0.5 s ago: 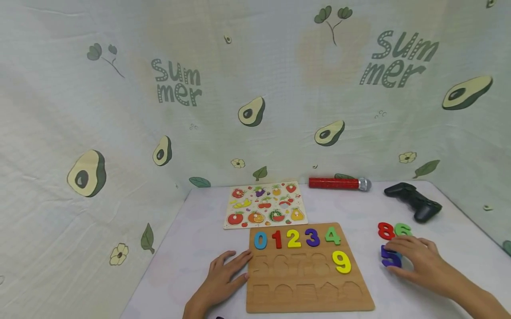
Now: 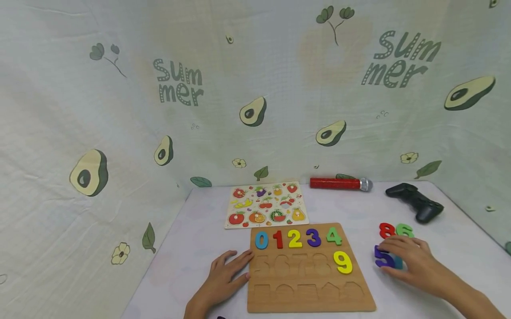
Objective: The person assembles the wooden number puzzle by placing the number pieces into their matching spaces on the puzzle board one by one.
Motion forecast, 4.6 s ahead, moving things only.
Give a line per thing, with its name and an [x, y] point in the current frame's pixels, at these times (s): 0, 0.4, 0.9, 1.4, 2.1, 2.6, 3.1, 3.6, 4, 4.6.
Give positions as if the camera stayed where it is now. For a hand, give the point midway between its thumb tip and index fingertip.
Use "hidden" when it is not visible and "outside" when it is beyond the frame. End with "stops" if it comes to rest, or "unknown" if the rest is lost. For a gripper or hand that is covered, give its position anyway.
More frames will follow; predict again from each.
purple number 5 piece: [385, 257] [379, 257] [371, 257] [362, 260] [348, 262] [335, 265] [326, 268] [311, 269] [298, 270] [281, 264]
right hand: [384, 266] [378, 266] [370, 266] [361, 268] [345, 269] [331, 272] [321, 274] [306, 276] [294, 277] [277, 270]

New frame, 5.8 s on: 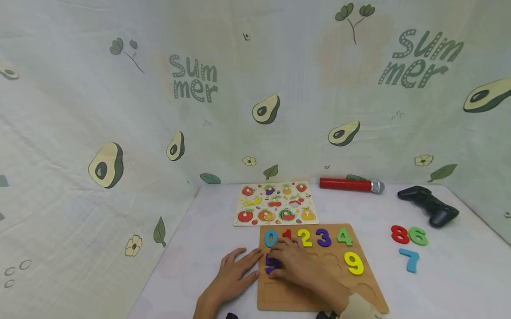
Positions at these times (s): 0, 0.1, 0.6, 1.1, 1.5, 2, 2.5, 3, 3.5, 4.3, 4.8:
green number 6 piece: [418, 236] [418, 236] [418, 236] [418, 236] [418, 236] [418, 236] [419, 234] [419, 234] [418, 233] [402, 239] [384, 244]
right hand: [269, 272] [269, 272] [289, 265] [334, 255] [375, 243] [405, 239] [419, 239] [423, 240] [420, 239] [402, 245] [384, 250]

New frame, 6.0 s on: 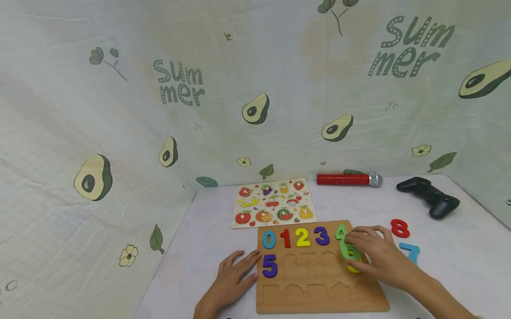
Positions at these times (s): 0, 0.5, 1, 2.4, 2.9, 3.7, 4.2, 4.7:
green number 6 piece: [350, 251] [343, 254] [333, 256] [311, 263] [304, 265] [293, 265] stops
right hand: [348, 256] [340, 259] [331, 262] [308, 270] [300, 273] [290, 273] stops

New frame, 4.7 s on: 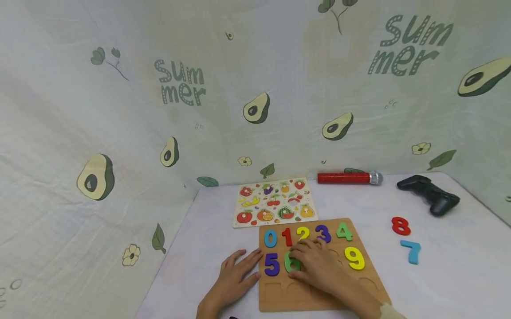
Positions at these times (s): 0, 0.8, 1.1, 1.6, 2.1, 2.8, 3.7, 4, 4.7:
right hand: [291, 271] [291, 269] [291, 269] [292, 269] [307, 260] [354, 247] [397, 250] [405, 252] [413, 258]

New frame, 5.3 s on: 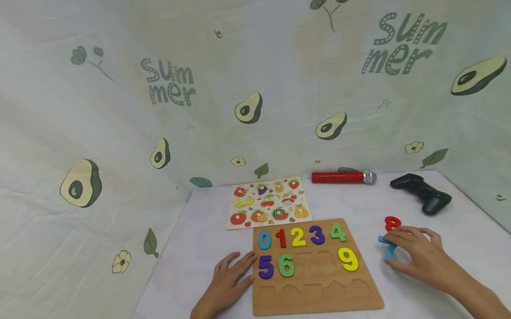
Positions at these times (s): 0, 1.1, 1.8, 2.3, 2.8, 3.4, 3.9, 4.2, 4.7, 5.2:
blue number 7 piece: [389, 246] [352, 256] [334, 261] [324, 263] [316, 264] [311, 262] [306, 263] stops
right hand: [389, 256] [351, 263] [331, 269] [321, 271] [314, 272] [309, 269] [303, 270] [305, 268] [338, 251] [368, 239]

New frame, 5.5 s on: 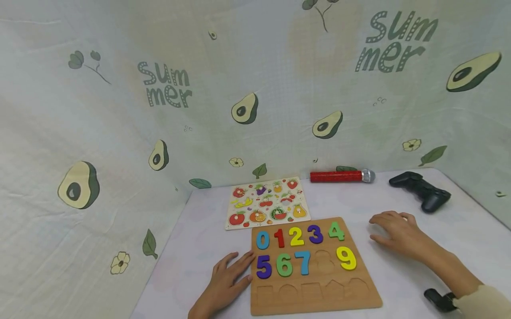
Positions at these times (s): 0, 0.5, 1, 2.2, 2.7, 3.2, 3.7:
red number 8 piece: [391, 224] [390, 225] [392, 222] [376, 237] [368, 243] [358, 248] [347, 257]
right hand: [375, 235] [387, 230] [393, 227] [377, 245] [369, 250] [359, 256] [347, 263]

